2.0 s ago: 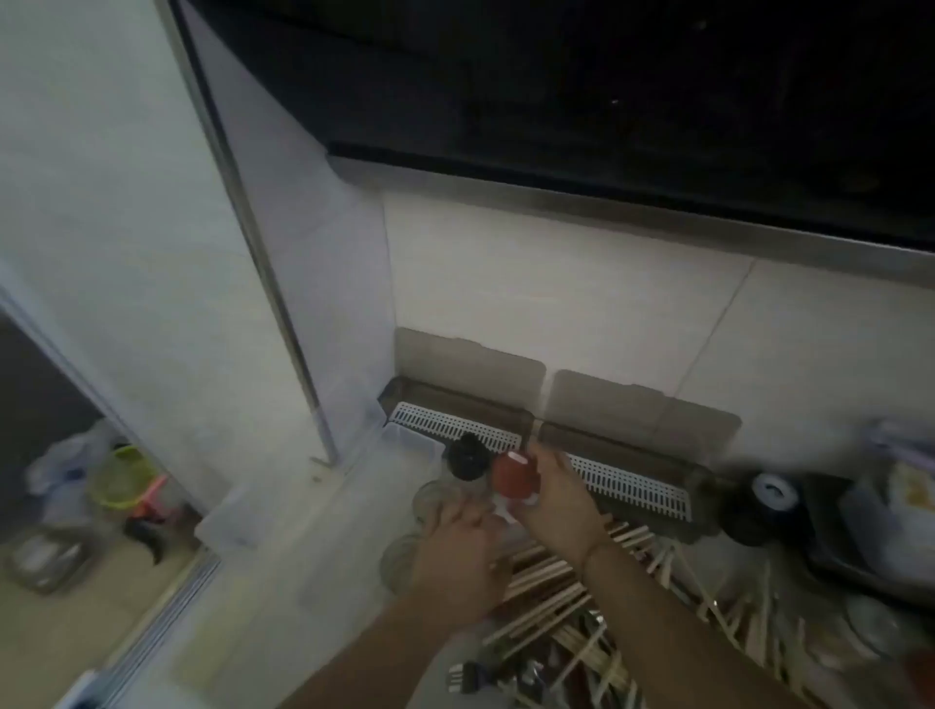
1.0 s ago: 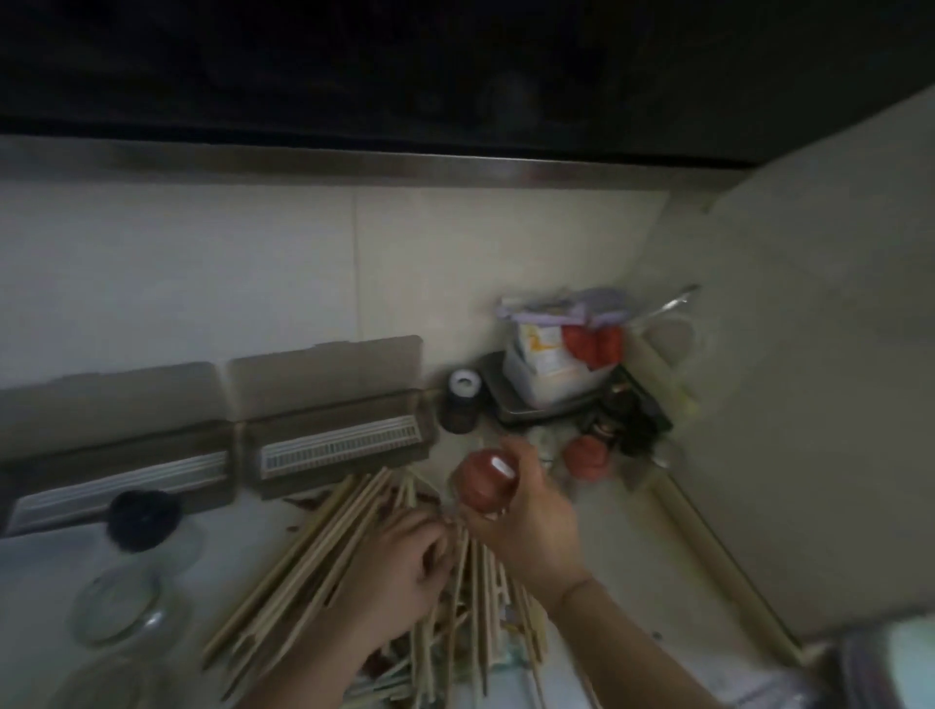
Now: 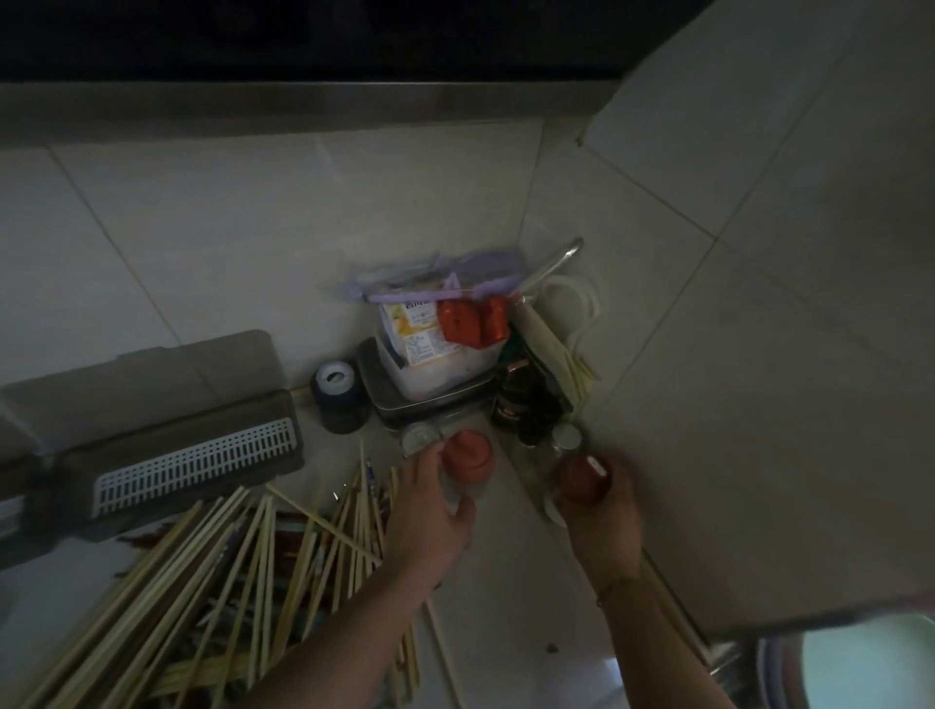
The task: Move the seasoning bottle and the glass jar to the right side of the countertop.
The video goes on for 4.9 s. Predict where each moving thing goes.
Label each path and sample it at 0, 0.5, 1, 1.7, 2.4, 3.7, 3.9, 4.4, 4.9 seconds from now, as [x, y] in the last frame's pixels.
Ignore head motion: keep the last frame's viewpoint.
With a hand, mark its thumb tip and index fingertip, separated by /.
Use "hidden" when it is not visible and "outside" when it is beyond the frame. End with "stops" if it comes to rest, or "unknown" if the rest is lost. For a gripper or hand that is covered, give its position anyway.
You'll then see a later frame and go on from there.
red-capped seasoning bottle: [467, 459] [467, 459] [469, 465] [617, 558] [605, 534] stops
small glass shaker with pale lid: [421, 443] [421, 443] [421, 443] [421, 443] [421, 443] [531, 524] [620, 611] [637, 589] [635, 587]
left hand: [470, 498]/[447, 444] [451, 496]/[439, 451] [444, 513]/[444, 472] [588, 553]/[596, 558] [509, 509]/[517, 513] [435, 605]/[432, 530] [455, 654]/[451, 571] [449, 641]/[423, 584] [376, 631]/[379, 574]
right hand: [553, 498]/[589, 462] [528, 507]/[564, 481] [447, 484]/[477, 437] [583, 567]/[634, 547] [574, 581]/[627, 564] [488, 534]/[532, 486] [577, 603]/[627, 576] [613, 599]/[654, 569] [473, 633]/[468, 623]

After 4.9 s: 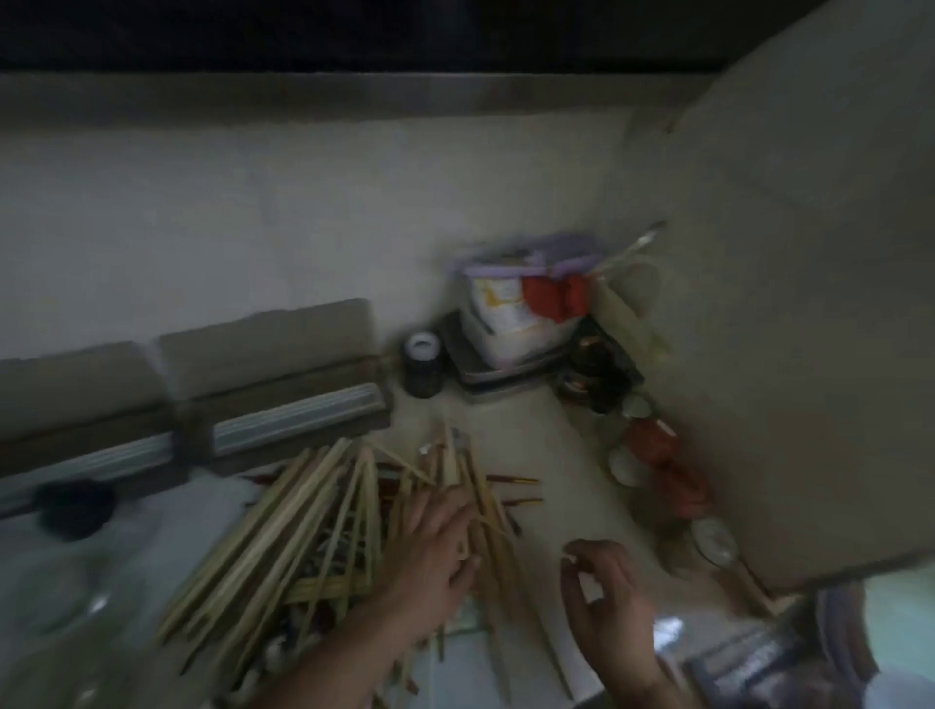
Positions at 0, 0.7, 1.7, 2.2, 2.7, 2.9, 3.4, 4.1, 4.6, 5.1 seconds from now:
black-capped glass bottle: [85, 515] [85, 515] [192, 457] [558, 496] [742, 607] [765, 611] [761, 600] [758, 586] stops
left hand: [478, 561]/[474, 516] outside/[18, 665] [190, 594]/[141, 528] [501, 514]/[506, 498] [702, 569]/[711, 608] [704, 550]/[730, 598] [699, 536]/[740, 582] [501, 533]/[505, 509] [83, 632]/[84, 581] [66, 657]/[0, 599]
right hand: [571, 563]/[566, 556] [73, 642]/[53, 598] [173, 472]/[198, 423] [542, 508]/[571, 475] [704, 611]/[753, 580] [722, 606]/[776, 583] [721, 601]/[786, 586] [554, 560]/[575, 545] [152, 628]/[138, 568] [40, 644]/[54, 568]

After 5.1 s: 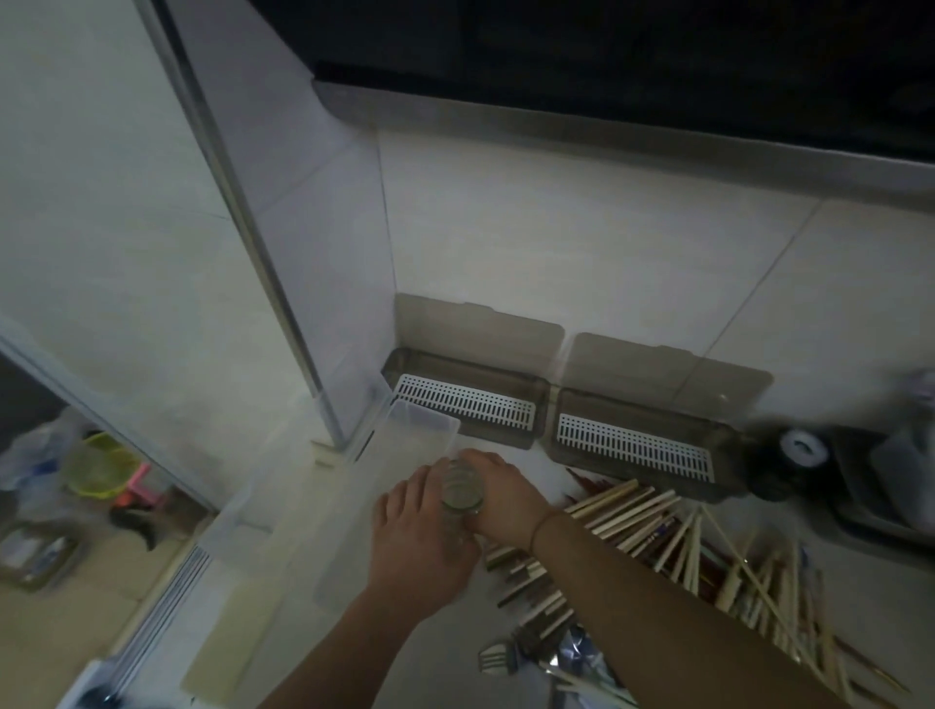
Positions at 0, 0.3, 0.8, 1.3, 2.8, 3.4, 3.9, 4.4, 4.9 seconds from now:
clear glass jar: [462, 490] [482, 477] [733, 521] outside outside stops
clear glass jar: [437, 555] [437, 555] [437, 555] [437, 555] [437, 555] [441, 563] [502, 538] [796, 604] outside
left hand: [470, 542]/[443, 471] [491, 540]/[454, 468] [722, 572]/[682, 474] outside [652, 512]/[634, 484] [436, 628]/[441, 543] [514, 585]/[505, 506] [767, 627]/[737, 527] [845, 696]/[804, 608]
right hand: [446, 517]/[453, 465] [466, 508]/[478, 464] [716, 536]/[749, 498] [918, 622]/outside [652, 550]/[668, 521] [426, 604]/[429, 537] [480, 585]/[508, 492] [765, 621]/[834, 570] outside

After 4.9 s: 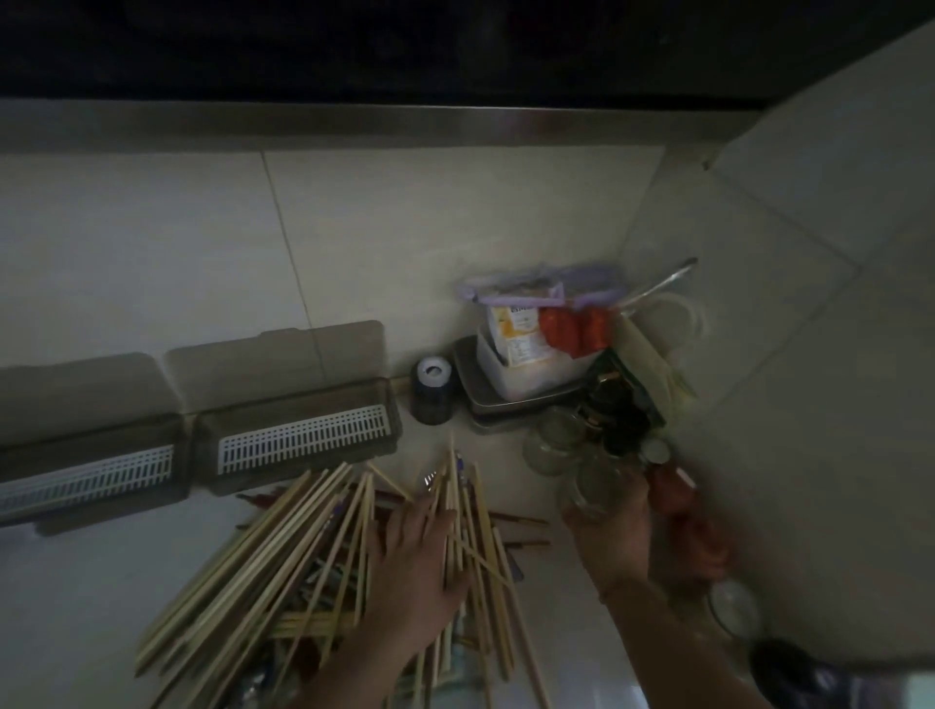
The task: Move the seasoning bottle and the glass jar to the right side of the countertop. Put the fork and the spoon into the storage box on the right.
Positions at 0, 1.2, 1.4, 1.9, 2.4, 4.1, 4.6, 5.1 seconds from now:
pile of chopsticks: [351, 570] [358, 572] [349, 579] [327, 582] [317, 578] stops
metal fork: hidden hidden hidden hidden [244, 694] [266, 459] stops
left hand: [474, 570]/[455, 509] [318, 637]/[313, 581] [250, 662]/[256, 594] [213, 704]/[247, 655] [176, 691]/[195, 660] [169, 678]/[144, 615] [166, 675]/[138, 615] [150, 665]/[132, 614]
right hand: [563, 507]/[609, 468] [341, 680]/[340, 630] [330, 693]/[335, 633] [329, 667]/[332, 645] [278, 707]/[293, 681] outside outside [316, 644]/[300, 678]

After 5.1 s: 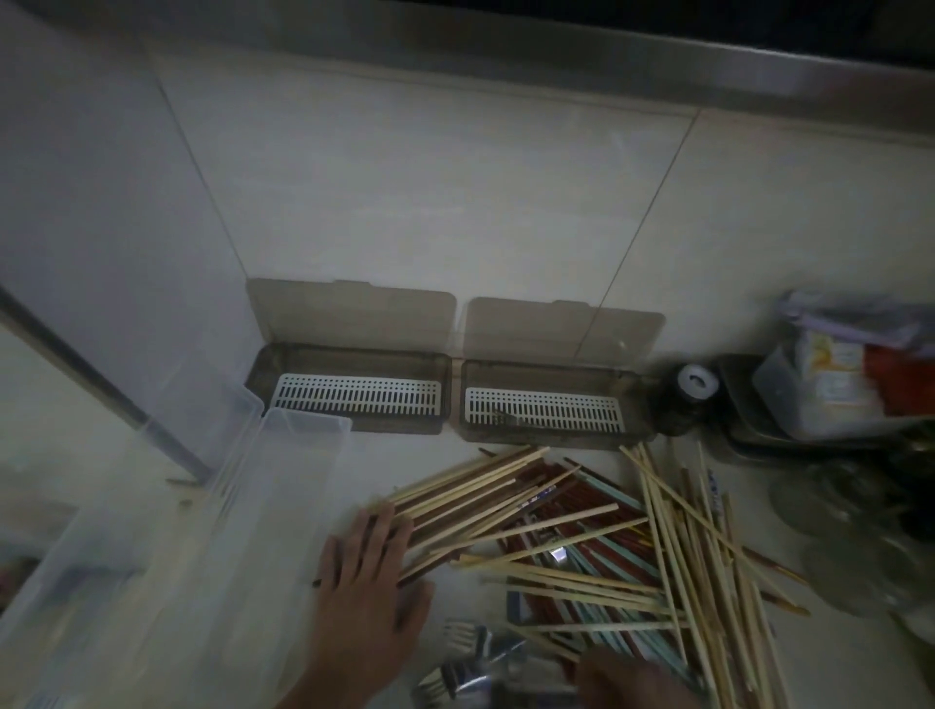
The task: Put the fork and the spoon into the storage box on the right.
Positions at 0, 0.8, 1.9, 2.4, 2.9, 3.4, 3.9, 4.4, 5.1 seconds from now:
metal fork: [533, 672] [537, 416] [544, 417] hidden hidden hidden hidden hidden hidden
metal fork: [489, 640] [489, 640] [506, 613] [547, 435] [539, 413] [532, 418] hidden hidden hidden
metal fork: [465, 674] [465, 674] [465, 674] [465, 674] [465, 674] [465, 674] [473, 680] [447, 593] [541, 398]
right hand: [599, 625]/[592, 654] [575, 418]/[567, 427] [537, 647]/[543, 646] [576, 451]/[563, 456] [568, 416]/[565, 418] [500, 580]/[495, 575] [510, 660]/[500, 644] [470, 567]/[472, 568] [559, 401]/[560, 414]

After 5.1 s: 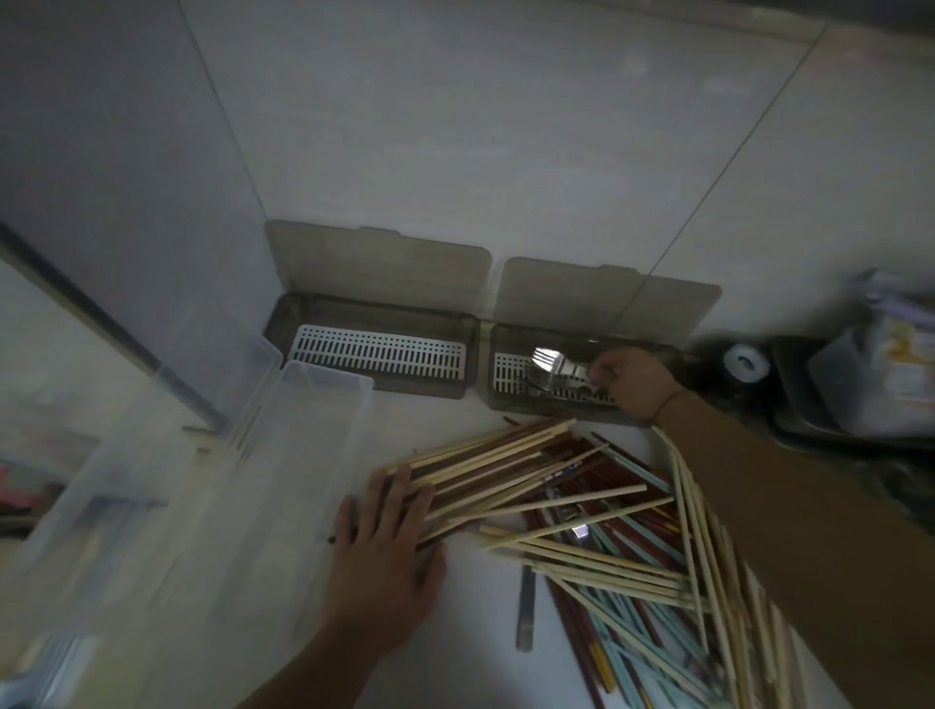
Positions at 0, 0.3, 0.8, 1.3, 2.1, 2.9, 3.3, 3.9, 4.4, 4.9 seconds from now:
metal fork: [574, 370] [569, 387] [576, 389] [576, 389] [576, 389] [576, 389] [576, 389] hidden hidden hidden
metal table knife: [526, 599] [526, 599] [526, 599] [493, 595] [486, 625] [543, 499] [609, 375] [584, 380] [594, 385] [594, 385]
left hand: [437, 551]/[424, 496] [437, 552]/[425, 496] [439, 550]/[422, 486] [452, 587]/[475, 546] [470, 630]/[470, 607] [526, 485]/[528, 492] [542, 424]/[523, 373] [516, 453]/[519, 383] [533, 623]/[551, 584] [489, 652]/[500, 597]
right hand: [592, 374]/[593, 387] [592, 386]/[590, 395] [582, 574]/[580, 580] [478, 696]/[499, 647] outside/[550, 689] [599, 529]/[582, 515] [647, 383]/[636, 379] [625, 373]/[613, 359] [599, 590]/[601, 593] [593, 546]/[606, 545]

